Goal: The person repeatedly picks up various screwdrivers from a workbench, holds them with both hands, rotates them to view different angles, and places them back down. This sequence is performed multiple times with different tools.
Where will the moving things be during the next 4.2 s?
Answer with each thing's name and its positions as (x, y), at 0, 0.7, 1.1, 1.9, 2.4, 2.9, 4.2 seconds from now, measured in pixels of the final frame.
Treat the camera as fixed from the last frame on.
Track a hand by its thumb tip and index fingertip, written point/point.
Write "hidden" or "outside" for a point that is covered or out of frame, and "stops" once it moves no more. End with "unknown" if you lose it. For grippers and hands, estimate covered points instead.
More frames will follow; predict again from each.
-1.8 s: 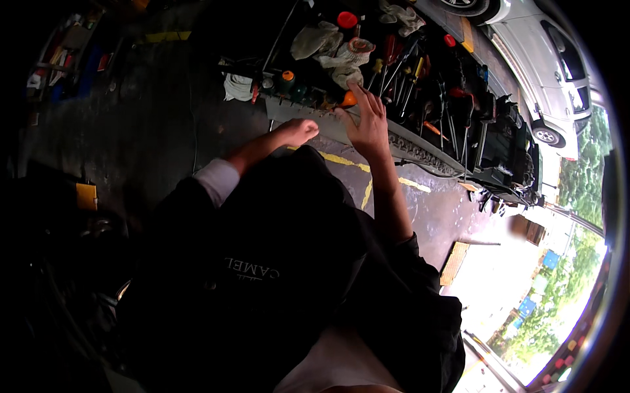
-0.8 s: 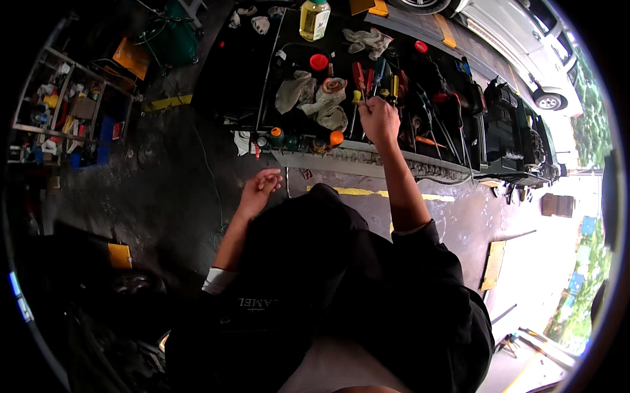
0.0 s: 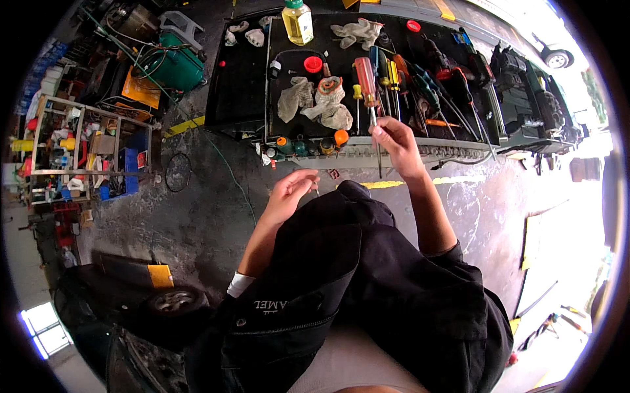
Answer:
large screwdriver with translucent red handle: (370, 103) (376, 149) (396, 150) (373, 162) (381, 161) (389, 155) (380, 156)
left hand: (308, 181)/(315, 173) (338, 144)/(344, 131) (351, 148)/(355, 134) (313, 170)/(314, 152) (316, 169)/(321, 149) (325, 162)/(328, 142) (328, 160)/(326, 140)
right hand: (374, 128)/(371, 132) (383, 172)/(382, 171) (398, 172)/(398, 167) (428, 160)/(413, 171) (434, 162)/(418, 174) (436, 155)/(421, 170) (419, 169)/(409, 176)

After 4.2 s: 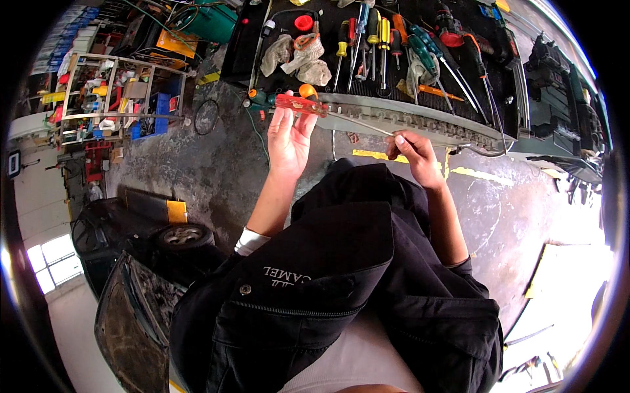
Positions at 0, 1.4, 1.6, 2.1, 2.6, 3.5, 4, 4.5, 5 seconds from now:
large screwdriver with translucent red handle: (323, 110) (342, 126) (362, 129) (369, 141) (363, 118) (340, 96) stops
left hand: (285, 112)/(289, 93) (334, 125)/(329, 101) (360, 138)/(363, 116) (369, 149)/(377, 125) (337, 148)/(338, 139) (341, 129)/(345, 116) (345, 127)/(345, 115) (343, 116)/(348, 116) (345, 115)/(349, 115)
right hand: (398, 137)/(387, 144) (380, 140)/(381, 126) (377, 144)/(379, 124) (372, 147)/(376, 131) (371, 109)/(373, 98) (331, 91)/(332, 77) (330, 96)/(330, 83) (331, 96)/(335, 85) (329, 98)/(335, 87)

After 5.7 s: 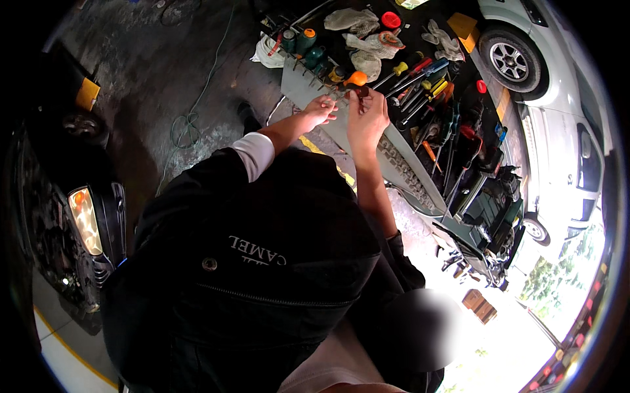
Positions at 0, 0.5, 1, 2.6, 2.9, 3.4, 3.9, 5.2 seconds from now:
black and yellow screwdriver: (399, 69) (399, 69) (399, 69) (391, 58) (391, 59) (393, 59) (396, 83) (376, 107)
left hand: (336, 101)/(336, 103) (329, 102)/(331, 103) (327, 100)/(326, 99) (382, 72)/(387, 59) (383, 70)/(390, 57) (390, 67)/(389, 48) (397, 98)/(402, 85) (370, 94)/(384, 86)
right hand: (353, 94)/(365, 90) (351, 99)/(363, 89) (347, 100)/(357, 90) (365, 155)/(371, 149) (366, 153)/(372, 147) (364, 150)/(371, 142) (367, 150)/(372, 144) (379, 159)/(368, 150)

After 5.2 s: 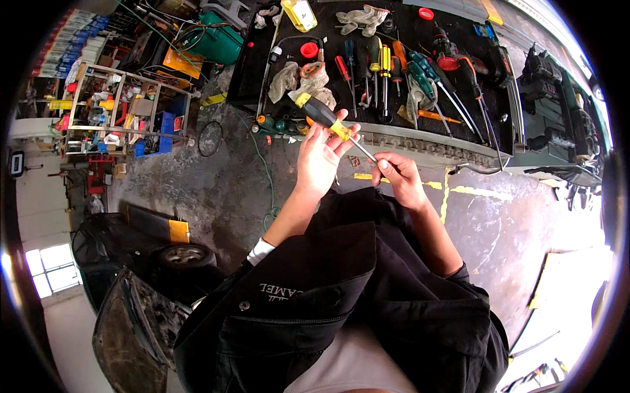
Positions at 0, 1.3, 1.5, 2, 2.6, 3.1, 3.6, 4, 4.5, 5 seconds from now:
black and yellow screwdriver: (339, 128) (339, 136) (340, 137) (340, 140) (344, 145) (341, 145) (343, 145) (340, 146) (330, 138) (342, 146)
left hand: (314, 128)/(330, 108) (311, 134)/(317, 119) (314, 133)/(321, 119) (317, 134)/(320, 117) (325, 135)/(329, 116) (315, 134)/(323, 113) (323, 143)/(321, 120) (322, 142)/(321, 122) (311, 134)/(314, 119) (326, 143)/(326, 122)
right hand: (380, 162)/(369, 161) (383, 169)/(374, 164) (383, 169)/(376, 163) (376, 175)/(372, 167) (369, 179)/(364, 175) (370, 182)/(364, 178) (372, 180)/(367, 179) (371, 182)/(367, 176) (383, 166)/(370, 175) (375, 170)/(369, 165)

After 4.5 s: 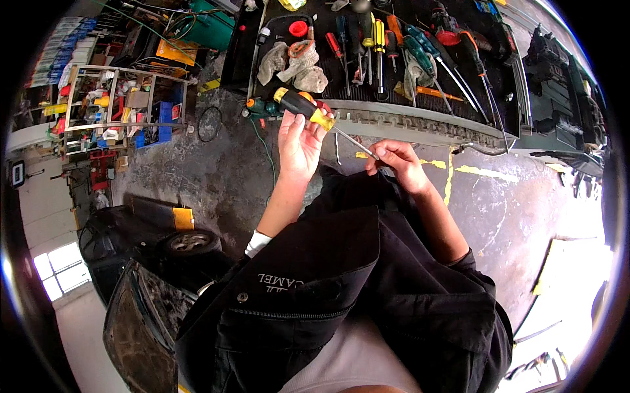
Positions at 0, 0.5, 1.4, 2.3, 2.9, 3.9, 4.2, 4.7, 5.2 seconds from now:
black and yellow screwdriver: (321, 119) (334, 127) (377, 137) (354, 111) (344, 104) (346, 106) (347, 106) (336, 112) (334, 109)
left hand: (300, 116)/(304, 99) (316, 125)/(316, 102) (372, 147)/(373, 127) (339, 132)/(347, 129) (342, 122)/(350, 121) (350, 116)/(355, 115) (351, 115)/(356, 115) (351, 114)/(357, 116) (352, 144)/(353, 133)
right hand: (380, 147)/(366, 156) (371, 151)/(365, 146) (375, 149)/(380, 125) (355, 115)/(360, 96) (341, 111)/(339, 92) (338, 112)/(343, 93) (343, 113)/(347, 95) (344, 114)/(348, 94) (360, 113)/(363, 104)

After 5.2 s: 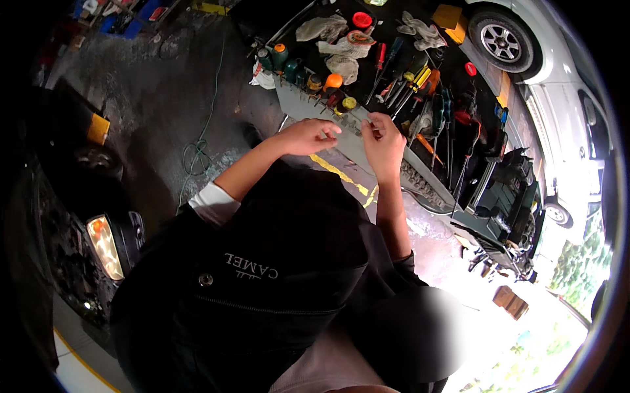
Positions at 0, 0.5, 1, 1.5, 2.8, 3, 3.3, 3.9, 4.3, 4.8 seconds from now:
slim screwdriver with ribbed red handle: (379, 67) (379, 67) (372, 58) (371, 59) (360, 121) (354, 122) (351, 125) (347, 127) (352, 125) (359, 127)
left hand: (334, 142)/(337, 133) (373, 82)/(376, 73) (367, 65)/(383, 40) (367, 64)/(375, 38) (354, 125)/(362, 76) (344, 109)/(341, 68) (336, 102)/(341, 93) (338, 106)/(346, 104) (343, 106)/(349, 102) (350, 110)/(360, 101)
right hand: (364, 123)/(370, 118) (357, 149)/(360, 145) (363, 158)/(364, 156) (361, 154)/(362, 150) (367, 152)/(350, 150) (365, 154)/(351, 151) (363, 157)/(352, 154) (361, 157)/(351, 152) (371, 150)/(355, 145) (371, 148)/(357, 145)

